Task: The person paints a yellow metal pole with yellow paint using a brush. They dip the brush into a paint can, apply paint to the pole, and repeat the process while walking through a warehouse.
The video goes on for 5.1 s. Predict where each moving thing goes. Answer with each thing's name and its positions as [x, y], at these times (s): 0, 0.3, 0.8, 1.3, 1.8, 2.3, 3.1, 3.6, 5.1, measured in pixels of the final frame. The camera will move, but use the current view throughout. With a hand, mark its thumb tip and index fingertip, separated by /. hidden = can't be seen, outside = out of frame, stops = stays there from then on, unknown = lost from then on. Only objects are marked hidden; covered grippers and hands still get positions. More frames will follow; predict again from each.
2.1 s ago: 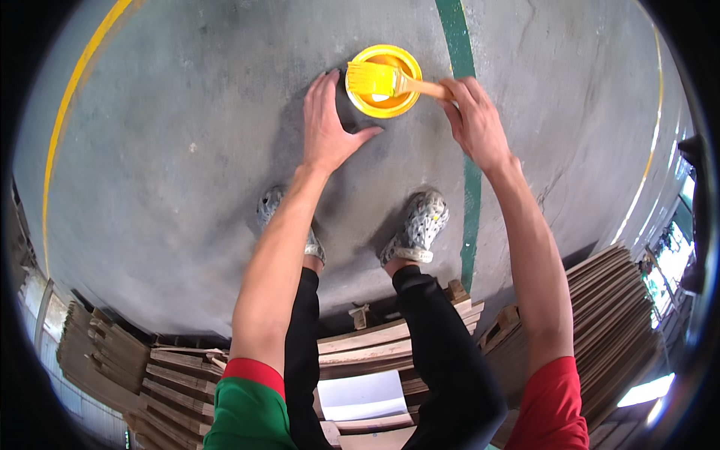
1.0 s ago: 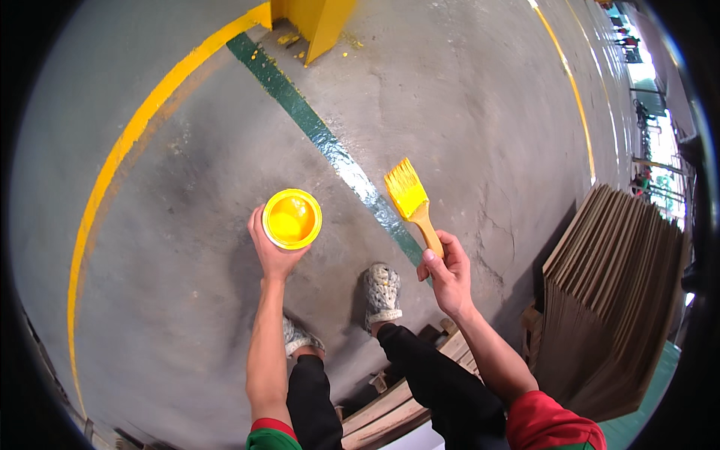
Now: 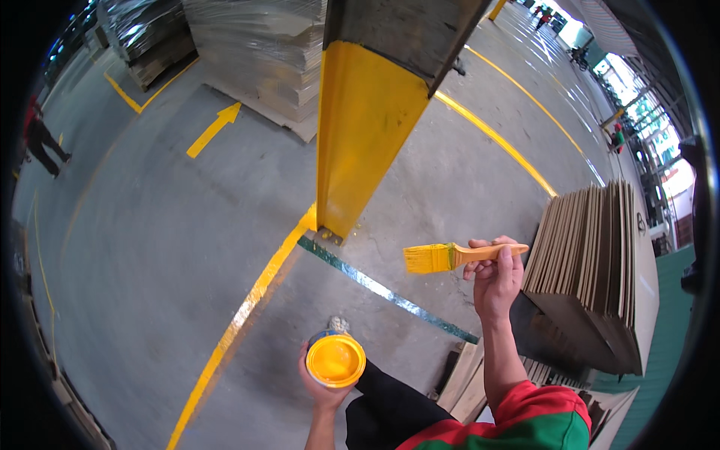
open can of yellow paint: [335, 359] [301, 329] [299, 315] [294, 310] [301, 316] [306, 320] [299, 322] [300, 325] [582, 248]
wooden-handled paintbrush: [461, 255] [468, 192] [428, 171] [452, 170] [463, 180] [469, 185] [456, 156] [453, 160] [598, 300]
left hand: [362, 376]/[304, 349] [329, 352]/[269, 315] [316, 345]/[273, 286] [308, 341]/[271, 280] [315, 345]/[279, 286] [319, 355]/[282, 288] [320, 360]/[276, 290] [325, 364]/[274, 293] [589, 273]/[577, 223]
right hand: [507, 247]/[496, 237] [490, 212]/[513, 198] [422, 219]/[415, 201] [444, 212]/[442, 195] [457, 221]/[459, 206] [472, 216]/[477, 208] [456, 173]/[469, 182] [453, 178]/[466, 185] [607, 302]/[604, 303]

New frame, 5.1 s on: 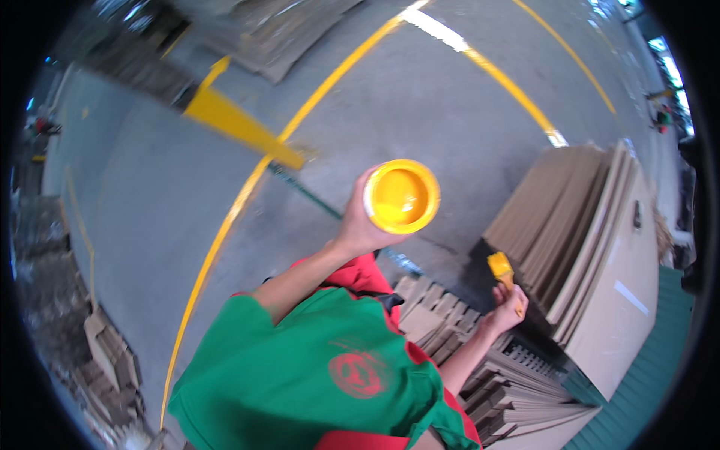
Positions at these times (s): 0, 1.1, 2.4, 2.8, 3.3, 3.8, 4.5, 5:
open can of yellow paint: [402, 197] outside outside outside outside outside outside outside
wooden-handled paintbrush: [505, 278] [571, 87] outside outside outside outside [587, 6] [598, 5]
left hand: [413, 231]/[378, 166] [551, 16]/outside outside outside outside outside outside outside
right hand: [517, 287]/[515, 285] [574, 83]/[573, 86] outside outside outside outside [589, 7]/[588, 8] [600, 5]/[600, 6]

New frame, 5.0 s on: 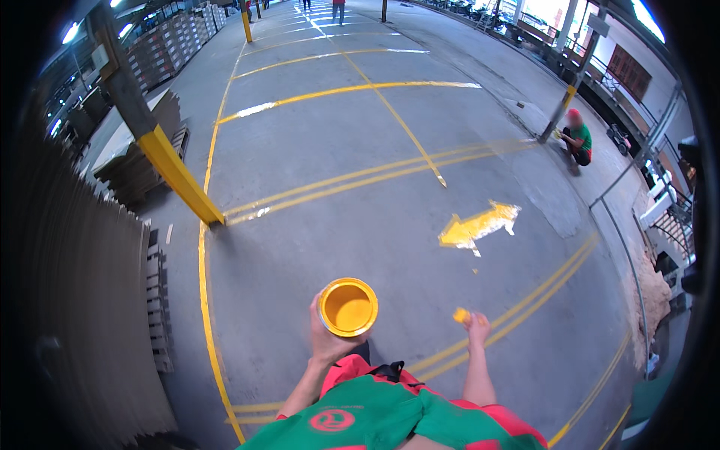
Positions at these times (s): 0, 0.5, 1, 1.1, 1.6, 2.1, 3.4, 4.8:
open can of yellow paint: [348, 307] [342, 133] [336, 80] [339, 73] [341, 39] [325, 30] [312, 14] [312, 3]
wooden-handled paintbrush: [466, 318] [441, 186] [414, 104] [405, 88] [398, 124] hidden [338, 20] [327, 16]
left hand: [370, 330]/[327, 291] [358, 149]/[329, 122] [346, 89]/[328, 75] [349, 80]/[330, 68] [345, 43]/[336, 36] [329, 34]/[322, 26] [316, 15]/[308, 13] [314, 4]/[310, 3]
right hand: [472, 313]/[473, 313] [442, 295]/[442, 298] [412, 102]/[414, 105] [404, 87]/[405, 88] [401, 121]/[401, 123] [372, 60]/[372, 62] [337, 20]/[338, 20] [328, 15]/[328, 16]

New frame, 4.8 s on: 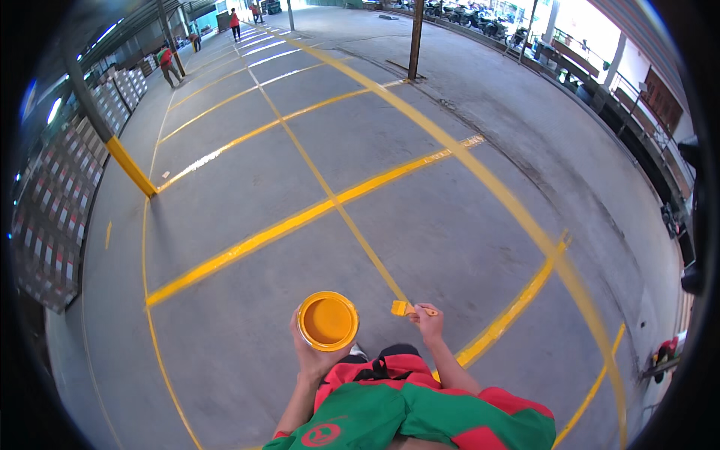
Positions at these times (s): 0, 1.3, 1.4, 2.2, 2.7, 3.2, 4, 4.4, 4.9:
open can of yellow paint: [327, 321] [246, 112] [245, 110] [235, 80] [232, 67] [237, 56] [245, 45] stops
wooden-handled paintbrush: [412, 309] [294, 126] [292, 123] [263, 80] [266, 76] [265, 66] [264, 54] [273, 47] [282, 37]
left hand: [355, 343]/[304, 306] [256, 118]/[238, 110] [254, 115]/[236, 108] [244, 81]/[228, 80] [238, 69]/[226, 67] [242, 58]/[232, 56] [247, 46]/[242, 44] stops
right hand: [418, 306]/[415, 306] [300, 122]/[300, 125] [298, 120]/[298, 122] [266, 76]/[266, 79] [269, 73]/[269, 75] [269, 63]/[269, 64] [267, 52]/[267, 54] [275, 45]/[275, 46] [284, 34]/[284, 35]

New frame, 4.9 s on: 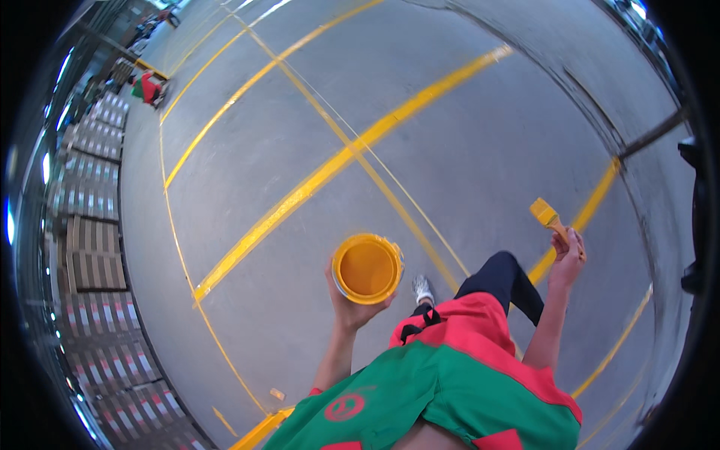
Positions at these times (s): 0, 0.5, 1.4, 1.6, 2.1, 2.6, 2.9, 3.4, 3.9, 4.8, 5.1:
open can of yellow paint: [367, 268] [409, 204] [475, 77] [486, 57] [512, 37] [521, 56] [512, 56] [457, 31] [413, 13] outside outside
wooden-handled paintbrush: [557, 225] [538, 138] [592, 124] [602, 131] [585, 85] [581, 132] [560, 125] [515, 79] [452, 23] [403, 15] outside
left hand: [397, 294]/[342, 252] [445, 217]/[382, 203] [506, 96]/[452, 67] [510, 78]/[466, 46] [524, 55]/[500, 27] [524, 71]/[518, 47] [515, 68]/[506, 46] [463, 40]/[450, 24] [423, 17]/[405, 10] outside outside
right hand: [573, 231]/[568, 226] [552, 135]/[546, 135] [607, 129]/[602, 128] [615, 138]/[611, 136] [596, 92]/[593, 90] [588, 139]/[586, 138] [568, 131]/[564, 129] [523, 79]/[520, 81] [457, 21]/[456, 22] [406, 12]/[407, 12] outside

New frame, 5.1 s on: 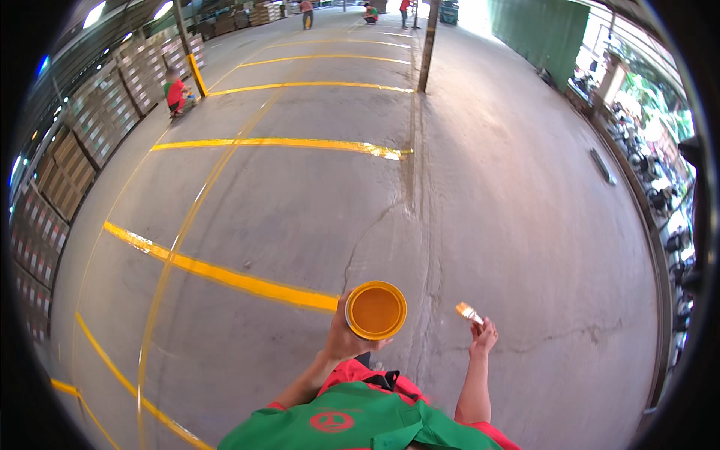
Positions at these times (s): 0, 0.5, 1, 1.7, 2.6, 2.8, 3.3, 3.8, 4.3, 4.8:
open can of yellow paint: [376, 310] [408, 143] [454, 94] [475, 66] [472, 49] [471, 44] [462, 36] [452, 37] stops
wooden-handled paintbrush: [474, 316] [488, 233] [492, 226] [513, 143] [501, 73] [502, 83] [479, 58] [461, 50] [440, 41] [442, 41]
left hand: [389, 342]/[360, 291] [421, 164]/[404, 134] [460, 103]/[448, 88] [479, 72]/[470, 61] [477, 53]/[467, 46] [475, 48]/[466, 41] [468, 40]/[458, 33] [459, 40]/[449, 35] stops
right hand: [486, 320]/[485, 320] [501, 235]/[498, 236] [504, 224]/[500, 226] [521, 143]/[519, 145] [506, 73]/[505, 74] [507, 82]/[506, 83] [482, 57]/[479, 58] [433, 37]/[433, 33] stops

